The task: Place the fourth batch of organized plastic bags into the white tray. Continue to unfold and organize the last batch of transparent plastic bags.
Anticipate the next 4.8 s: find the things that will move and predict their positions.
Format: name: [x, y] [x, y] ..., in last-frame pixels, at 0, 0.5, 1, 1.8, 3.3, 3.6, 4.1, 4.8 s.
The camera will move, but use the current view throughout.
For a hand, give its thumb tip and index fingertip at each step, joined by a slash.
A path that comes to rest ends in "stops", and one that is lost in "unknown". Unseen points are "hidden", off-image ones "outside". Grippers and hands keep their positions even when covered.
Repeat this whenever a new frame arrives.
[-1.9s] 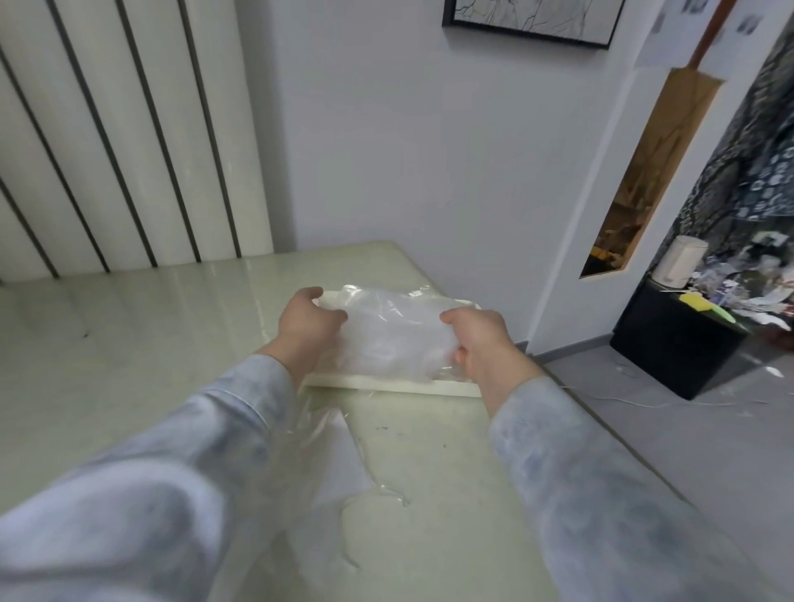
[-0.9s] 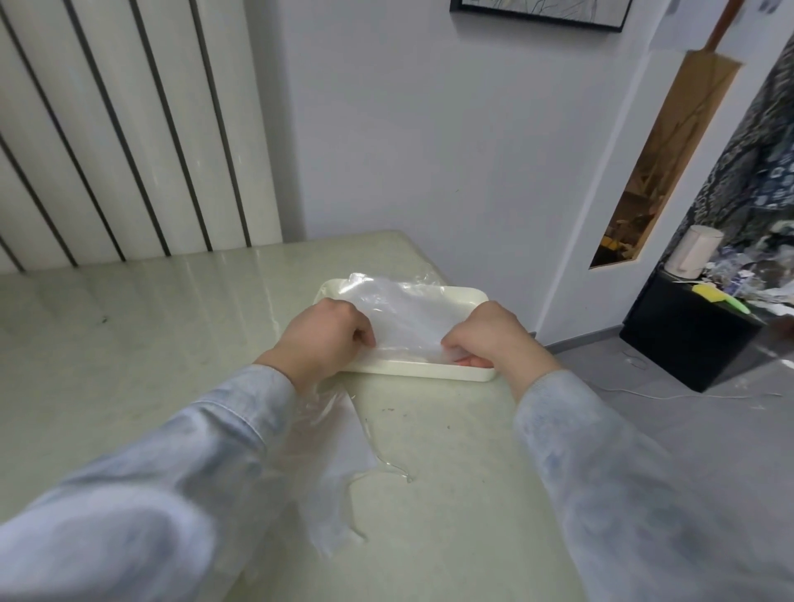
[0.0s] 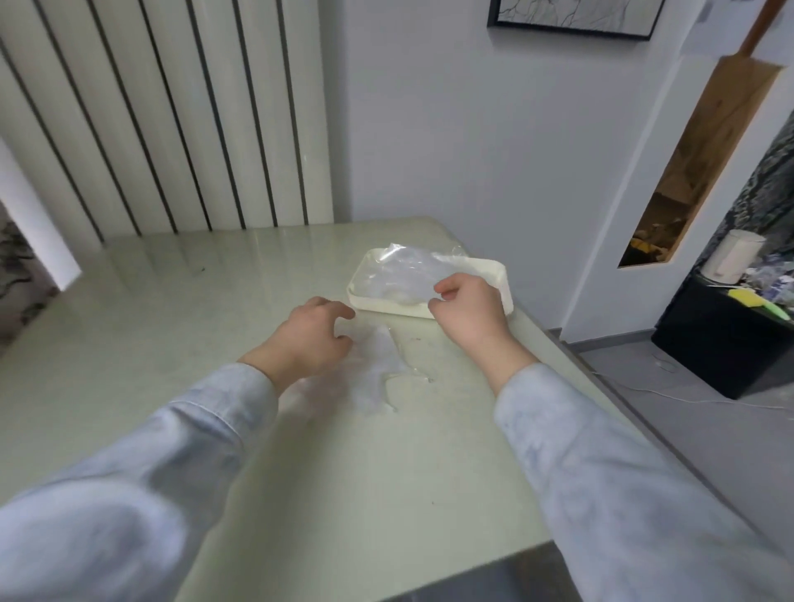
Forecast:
loose bunch of clear plastic gloves: [354, 372] [353, 367] [349, 374] [356, 384] [339, 386] [334, 385] [332, 383] [289, 370]
clear plastic glove: hidden hidden hidden hidden hidden hidden [367, 343] [319, 350]
left hand: [344, 337]/[349, 312] [323, 396]/[336, 384] [324, 353]/[326, 363] [333, 354]/[331, 351] [294, 334]/[330, 340] [292, 331]/[329, 330] [285, 331]/[306, 334] [274, 321]/[272, 305]
right hand: [436, 302]/[435, 287] [385, 396]/[378, 368] [362, 348]/[356, 349] [365, 325]/[373, 327] [373, 323]/[371, 322] [371, 322]/[364, 307] [371, 310]/[366, 305] [328, 261]/[314, 252]

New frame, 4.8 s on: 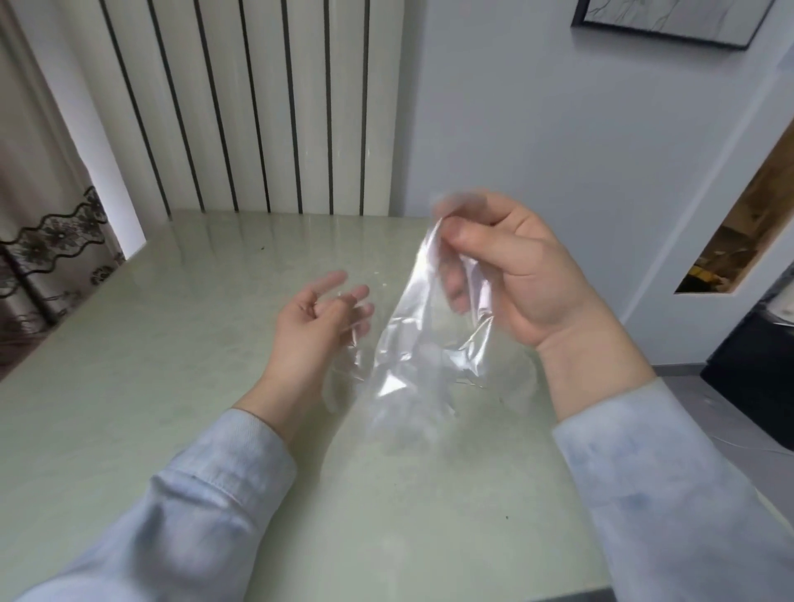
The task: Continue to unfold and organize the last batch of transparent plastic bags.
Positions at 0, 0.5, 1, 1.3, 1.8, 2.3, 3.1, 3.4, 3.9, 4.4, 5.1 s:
loose bunch of clear plastic gloves: [351, 354] [378, 381] [372, 369] [385, 362] [386, 366] [377, 361] [389, 358] [387, 357] [377, 355] [374, 360] [372, 361]
clear plastic glove: [422, 329] [386, 377] hidden hidden hidden hidden hidden hidden hidden hidden hidden
left hand: [350, 299]/[349, 283] [372, 307]/[392, 305] [360, 313]/[380, 307] [376, 324]/[390, 321] [368, 303]/[385, 310] [364, 305]/[379, 297] [367, 300]/[388, 310] [370, 299]/[380, 296] [354, 289]/[368, 286] [353, 297]/[367, 293] [353, 295]/[367, 294]
right hand: [441, 234]/[433, 221] [390, 313]/[380, 287] [398, 306]/[404, 261] [420, 286]/[423, 271] [426, 302]/[416, 284] [399, 342]/[397, 296] [418, 287]/[412, 304] [416, 285]/[406, 301] [428, 283]/[414, 316] [431, 350]/[434, 333] [443, 332]/[454, 303]

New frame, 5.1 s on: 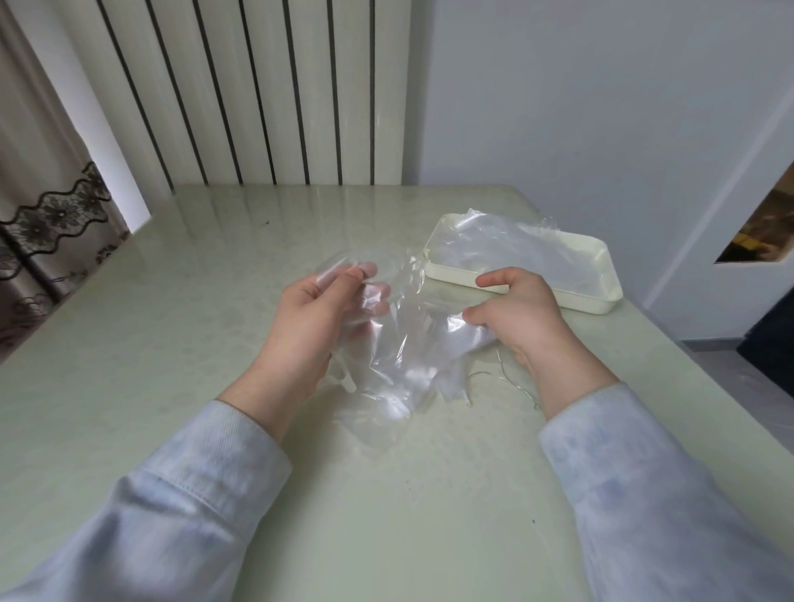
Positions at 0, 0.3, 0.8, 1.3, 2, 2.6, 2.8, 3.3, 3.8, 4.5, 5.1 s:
clear plastic glove: [449, 341] [448, 338] [434, 328] [424, 322] [502, 290] [425, 364] [415, 347] hidden hidden hidden hidden
left hand: [360, 271]/[376, 270] [360, 272]/[375, 271] [360, 271]/[379, 273] [351, 265]/[372, 272] [342, 267]/[361, 265] [359, 282]/[379, 297] [358, 282]/[365, 297] [365, 268]/[389, 286] [353, 271]/[368, 263] [344, 265]/[360, 259] [346, 266]/[361, 263]
right hand: [462, 311]/[474, 278] [481, 315]/[449, 279] [447, 279]/[451, 291] [452, 267]/[448, 249] [481, 197]/[497, 231] [384, 298]/[388, 282] [399, 287]/[397, 280] [398, 277]/[405, 263] [446, 278]/[439, 286] [451, 286]/[437, 289] [437, 314]/[442, 310]

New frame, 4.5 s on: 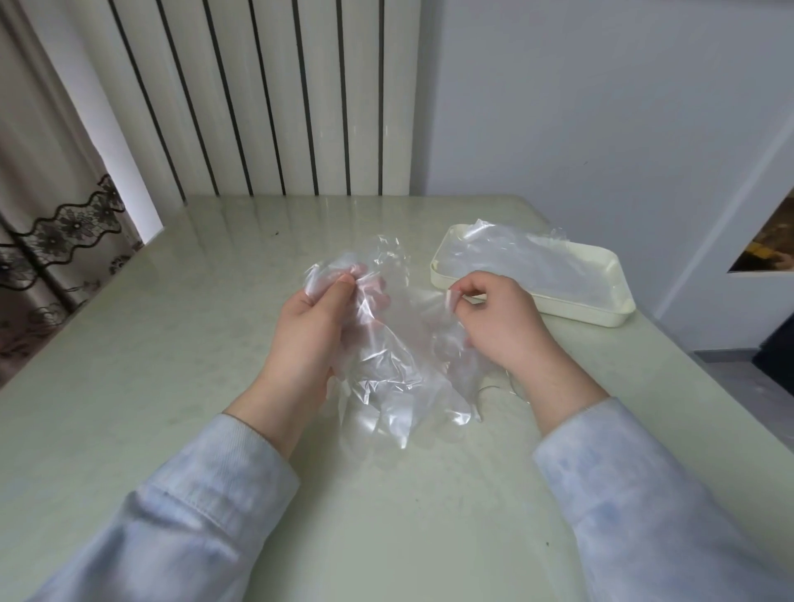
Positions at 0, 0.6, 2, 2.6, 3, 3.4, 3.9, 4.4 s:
loose bunch of clear plastic gloves: [385, 354] [384, 354] [390, 364] [377, 359] [365, 356] [398, 364] [403, 360] [400, 366]
clear plastic glove: [449, 348] [446, 347] [406, 351] hidden hidden hidden hidden hidden
clear plastic glove: hidden hidden hidden [435, 368] [419, 342] [417, 373] hidden hidden
left hand: [353, 279]/[369, 272] [354, 279]/[370, 276] [372, 287]/[392, 285] [362, 281]/[380, 274] [361, 282]/[378, 289] [380, 312]/[407, 300] [385, 298]/[409, 311] [386, 290]/[404, 303]
right hand: [460, 298]/[446, 302] [445, 327]/[450, 323] [412, 328]/[398, 268] [431, 332]/[434, 295] [439, 302]/[434, 246] [435, 308]/[417, 281] [413, 292]/[414, 269] [406, 293]/[409, 266]

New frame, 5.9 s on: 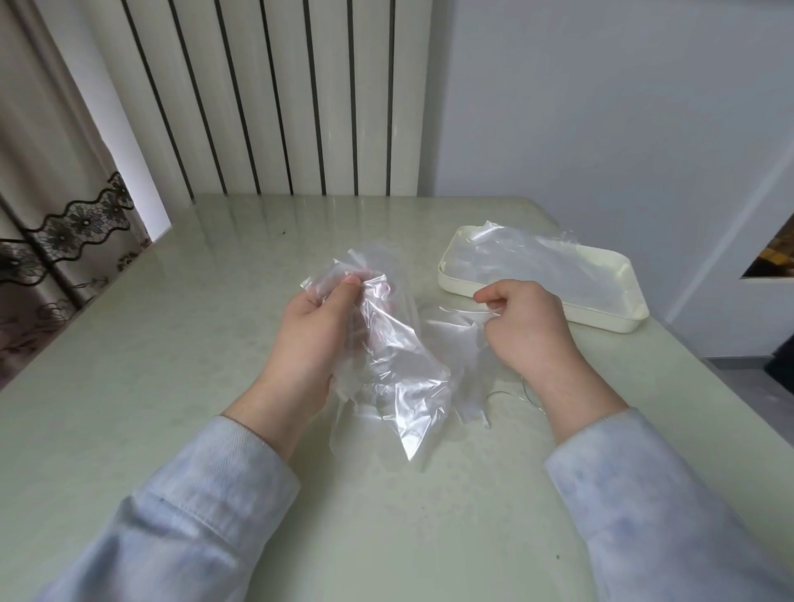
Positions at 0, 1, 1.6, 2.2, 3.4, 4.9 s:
loose bunch of clear plastic gloves: [387, 354] [389, 355] [384, 353] [384, 361] [401, 365] [392, 366]
clear plastic glove: [462, 348] [456, 331] [457, 312] [403, 311] hidden hidden
left hand: [359, 278]/[382, 277] [361, 279]/[386, 278] [358, 279]/[381, 277] [386, 287]/[379, 308] [366, 269]/[392, 297] [345, 254]/[402, 281]
right hand: [501, 322]/[473, 298] [461, 287]/[458, 258] [447, 221]/[459, 222] [427, 209]/[424, 214] [447, 259]/[424, 254] [411, 254]/[406, 241]

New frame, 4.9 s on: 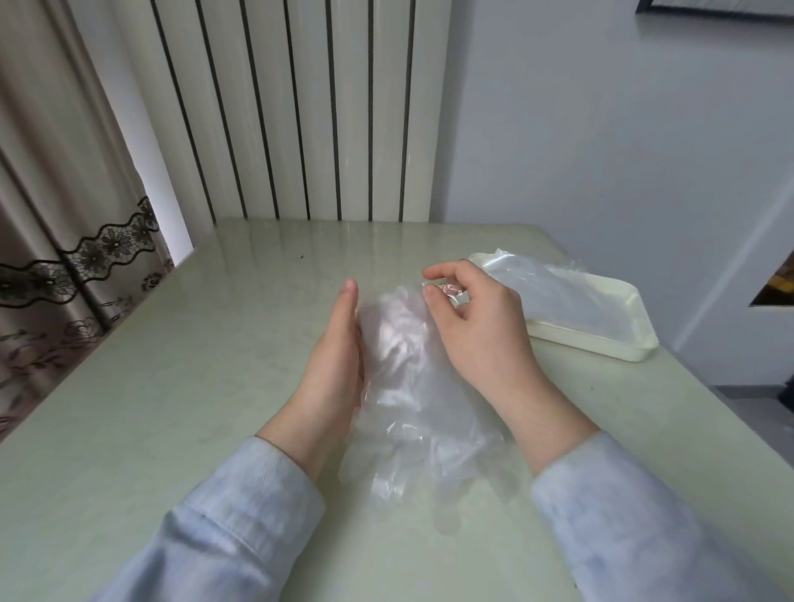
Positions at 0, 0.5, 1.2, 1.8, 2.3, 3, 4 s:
clear plastic glove: hidden hidden [480, 355] [483, 358] [457, 323] [424, 381] hidden
left hand: [371, 284]/[423, 310] [387, 305]/[402, 299] [390, 304]/[404, 302] [393, 308]/[406, 307] [393, 312]/[405, 317] [406, 315]/[415, 329] [400, 319]/[398, 328]
right hand: [431, 285]/[426, 272] [468, 369]/[481, 363] [491, 310]/[504, 285] [488, 315]/[503, 295] [502, 267]/[524, 204] [435, 316]/[432, 284] [477, 335]/[481, 338]

